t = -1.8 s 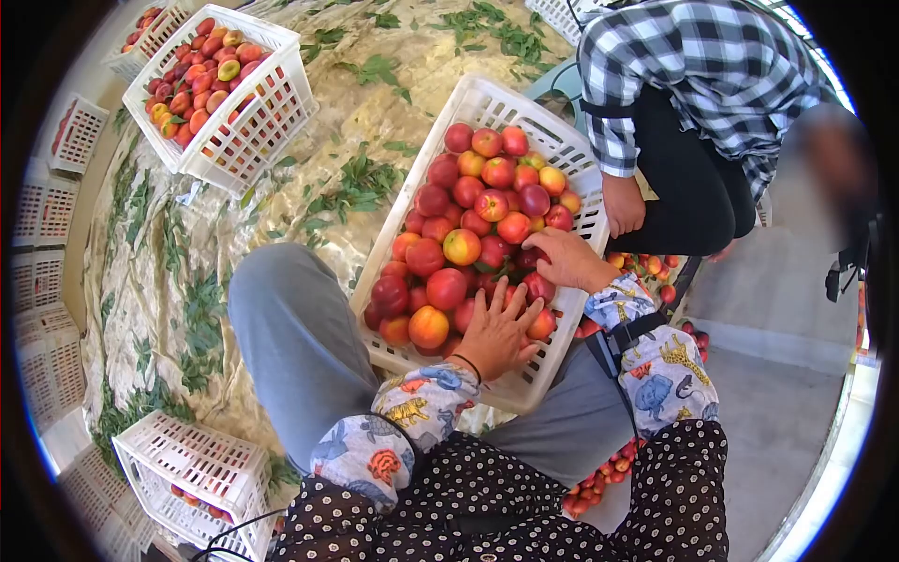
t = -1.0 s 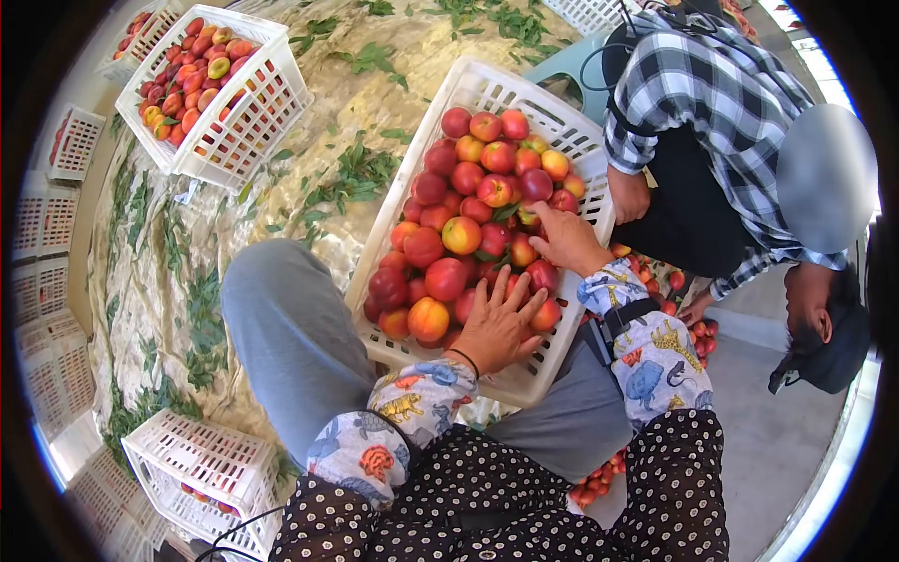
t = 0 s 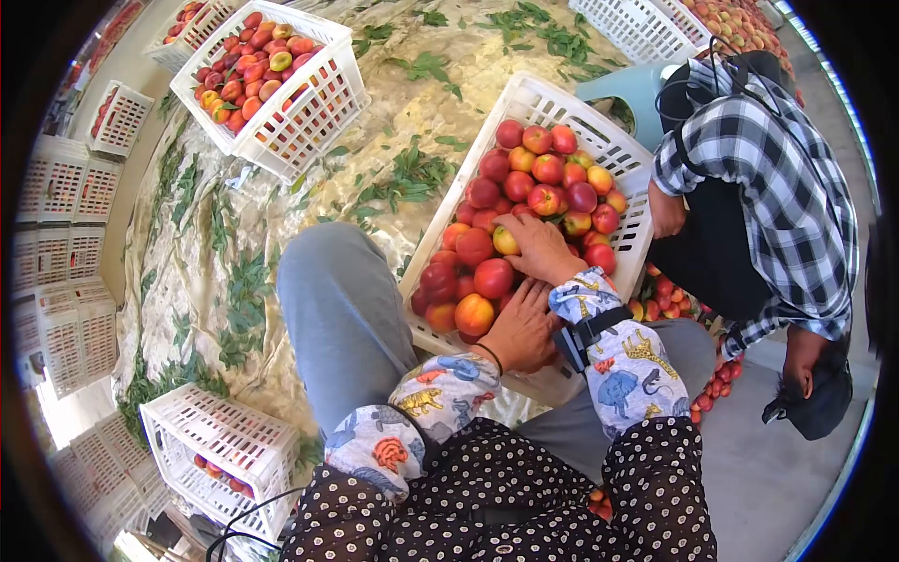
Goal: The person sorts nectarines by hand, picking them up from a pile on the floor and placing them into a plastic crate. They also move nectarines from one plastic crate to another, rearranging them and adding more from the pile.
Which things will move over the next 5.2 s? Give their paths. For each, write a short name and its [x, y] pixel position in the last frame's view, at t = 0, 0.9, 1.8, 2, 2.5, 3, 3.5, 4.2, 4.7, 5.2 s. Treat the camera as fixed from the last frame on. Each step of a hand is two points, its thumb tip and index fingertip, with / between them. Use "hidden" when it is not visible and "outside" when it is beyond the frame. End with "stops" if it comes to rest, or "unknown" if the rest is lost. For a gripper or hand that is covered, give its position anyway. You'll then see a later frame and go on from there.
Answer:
yellow and red nectarine: [506, 240] [478, 235] [466, 246] [475, 251] [467, 248] [475, 252] [475, 252] hidden hidden hidden
dark red nectarine: hidden hidden hidden hidden [526, 224] [511, 224] [503, 220] [461, 239] stops
left hand: [561, 346]/[567, 298] [451, 297]/[452, 270] [444, 315]/[448, 286] [460, 308]/[462, 270] [464, 309]/[465, 274] [462, 308]/[468, 275] [464, 306]/[468, 272] [463, 306]/[467, 270] [473, 310]/[479, 271] [474, 312]/[482, 275]
right hand: [511, 259]/[502, 222] [464, 237]/[482, 220] [469, 249]/[472, 240] [494, 240]/[498, 228] [467, 268]/[476, 228] [498, 237]/[500, 215] [504, 234]/[504, 203] [467, 259]/[468, 220] [490, 266]/[491, 260] [556, 206]/[561, 192]

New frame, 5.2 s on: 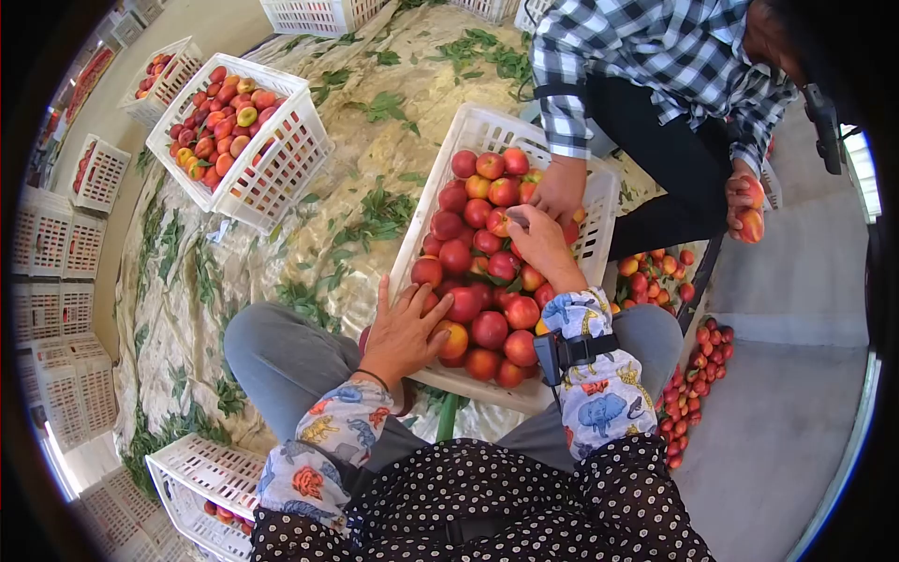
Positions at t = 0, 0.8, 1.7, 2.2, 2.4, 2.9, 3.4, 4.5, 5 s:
yellow-orange nectarine: hidden [563, 462] [626, 423] [603, 419] [626, 399] [630, 353] stops
large red nectarine: hidden [605, 384] [605, 384] [605, 384] [605, 384] [592, 382] [714, 336] [438, 244] [438, 239]
right hand: [510, 222]/[514, 208] [603, 432]/[604, 425] [613, 426]/[636, 418] [606, 412]/[601, 412] [623, 403]/[617, 401] [581, 379]/[603, 372] [725, 342]/[713, 320] [438, 264]/[447, 223] [441, 253]/[451, 217]

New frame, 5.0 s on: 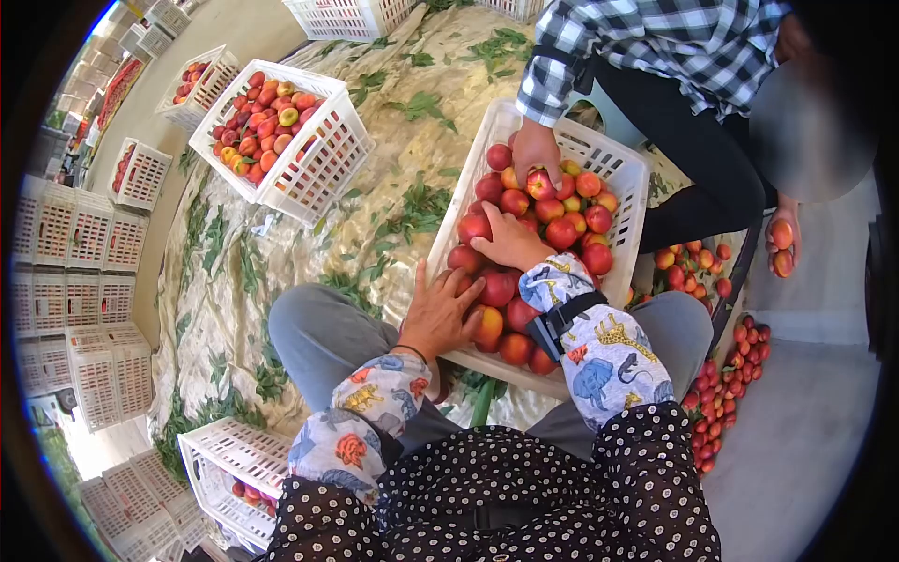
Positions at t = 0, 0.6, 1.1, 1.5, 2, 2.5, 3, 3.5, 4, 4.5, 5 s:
large red-orange nectarine: hidden hidden [630, 338] [624, 333] [703, 362] [666, 291] [506, 252] [498, 258] hidden hidden hidden
left hand: [479, 313]/[481, 279] [478, 318]/[488, 283] [468, 316]/[477, 280] [474, 316]/[479, 280] [476, 316]/[485, 280] [480, 317]/[481, 281] [479, 314]/[481, 282] [491, 301]/[484, 253] [510, 297]/[503, 245] [500, 295]/[505, 248] [502, 297]/[512, 250]
right hand: [477, 240]/[487, 207] [728, 315]/[727, 301] [636, 367]/[643, 362] [613, 340]/[638, 328] [725, 372]/[701, 348] [662, 331]/[663, 245] [502, 269]/[509, 230] [493, 256]/[502, 231] [527, 223]/[530, 187] [692, 391]/[691, 384] [609, 367]/[627, 357]

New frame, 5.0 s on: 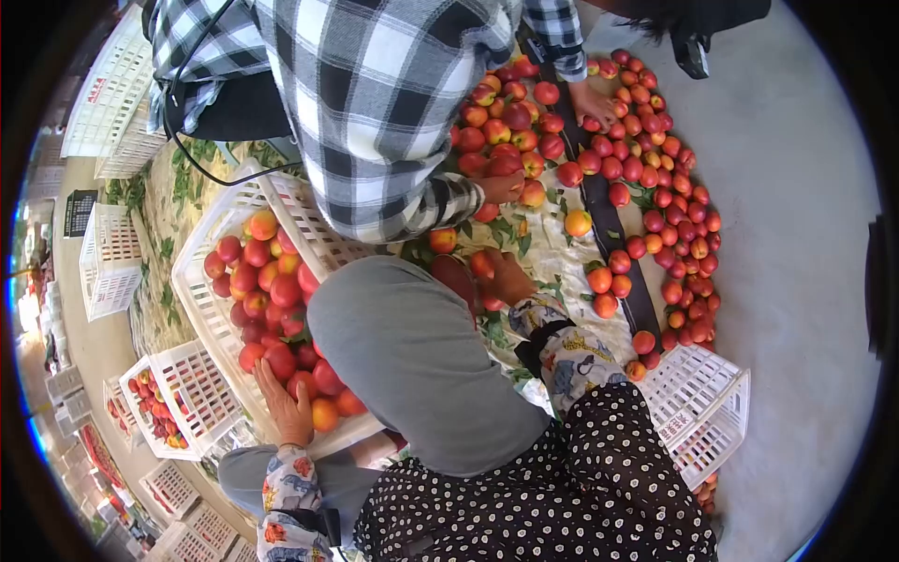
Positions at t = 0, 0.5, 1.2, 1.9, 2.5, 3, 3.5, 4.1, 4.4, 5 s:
deep red nectarine: [485, 264] [530, 244] [281, 362] [298, 352] stops
small red nectarine: hidden hidden hidden [263, 315] [266, 313] [284, 296] [305, 312] [447, 200] [563, 294] [549, 310]
left hand: [300, 384]/[262, 359] [301, 383]/[258, 361] [299, 383]/[258, 364] [301, 382]/[262, 362] [313, 383]/[278, 359] [308, 385]/[276, 359] [308, 382]/[278, 358] [351, 370]/[304, 341] [369, 349]/[328, 320] [374, 355]/[348, 323]
right hand: [481, 283]/[491, 251] [543, 241]/[520, 232] [302, 375]/[274, 364] [309, 362]/[282, 343] [263, 310]/[244, 298] [297, 301]/[268, 295] [320, 318]/[296, 303] [444, 219]/[454, 176] [554, 298]/[562, 289] [537, 313]/[558, 303]

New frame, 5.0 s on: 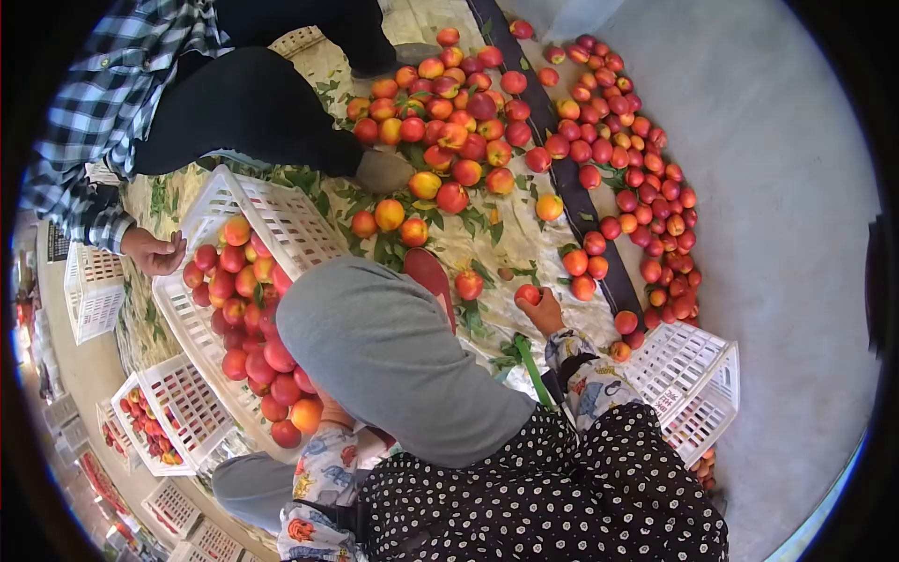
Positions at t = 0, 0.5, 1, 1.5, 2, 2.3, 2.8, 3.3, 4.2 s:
bright red nectarine: [469, 285] [466, 286] [515, 260] [330, 236] [288, 308] [285, 314] stops
left hand: [354, 352]/[325, 322] [354, 353]/[325, 322] [297, 360]/[282, 343] [347, 378]/[313, 351] [291, 389]/[263, 374] [298, 368]/[262, 348] [297, 365]/[261, 346] [314, 348]/[280, 323] [317, 353]/[281, 324]
right hand: [516, 300]/[537, 289] [473, 297]/[465, 268] [496, 270]/[496, 257] [285, 331]/[269, 202] [292, 325]/[265, 307] [296, 331]/[264, 313] [229, 332]/[190, 288] [556, 302]/[554, 292] [449, 206]/[451, 202]

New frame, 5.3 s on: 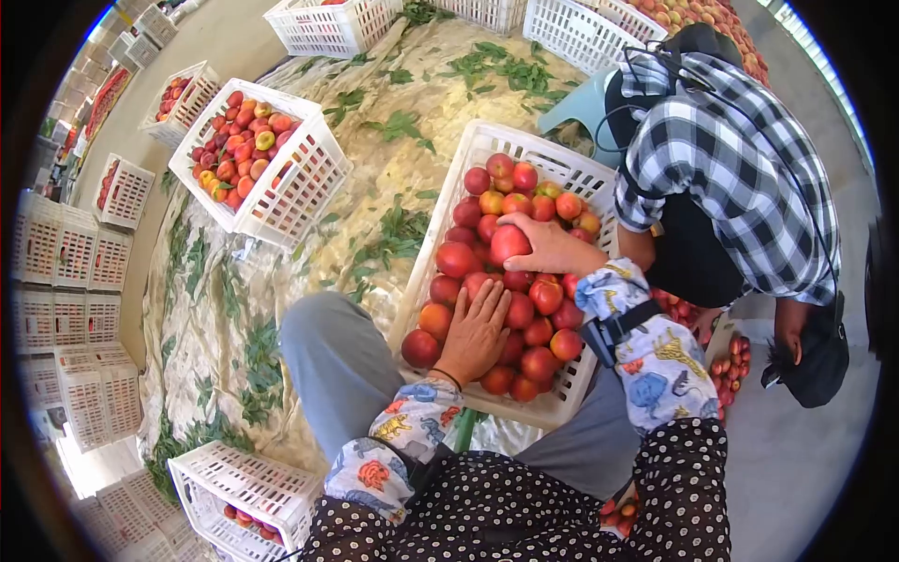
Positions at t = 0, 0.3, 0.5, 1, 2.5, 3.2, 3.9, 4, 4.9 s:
red nectarine: [510, 244] [494, 260] [491, 259] [499, 262] [499, 262] [499, 262] [499, 262] [499, 262] hidden
red nectarine: hidden hidden hidden hidden [684, 397] [477, 228] [478, 228] [478, 228] hidden
left hand: [506, 331]/[505, 292] [502, 323]/[497, 284] [508, 306]/[494, 261] [507, 303]/[500, 259] [503, 303]/[502, 258] [513, 305]/[495, 257] [498, 284]/[488, 233] [496, 283]/[488, 232] [485, 272]/[489, 232]
right hand: [509, 267]/[502, 224] [490, 264]/[493, 232] [493, 249]/[491, 233] [626, 275]/[614, 236] [702, 401]/[684, 384] [474, 233]/[482, 207] [490, 231]/[487, 221] [497, 224]/[493, 209] [596, 467]/[597, 467]

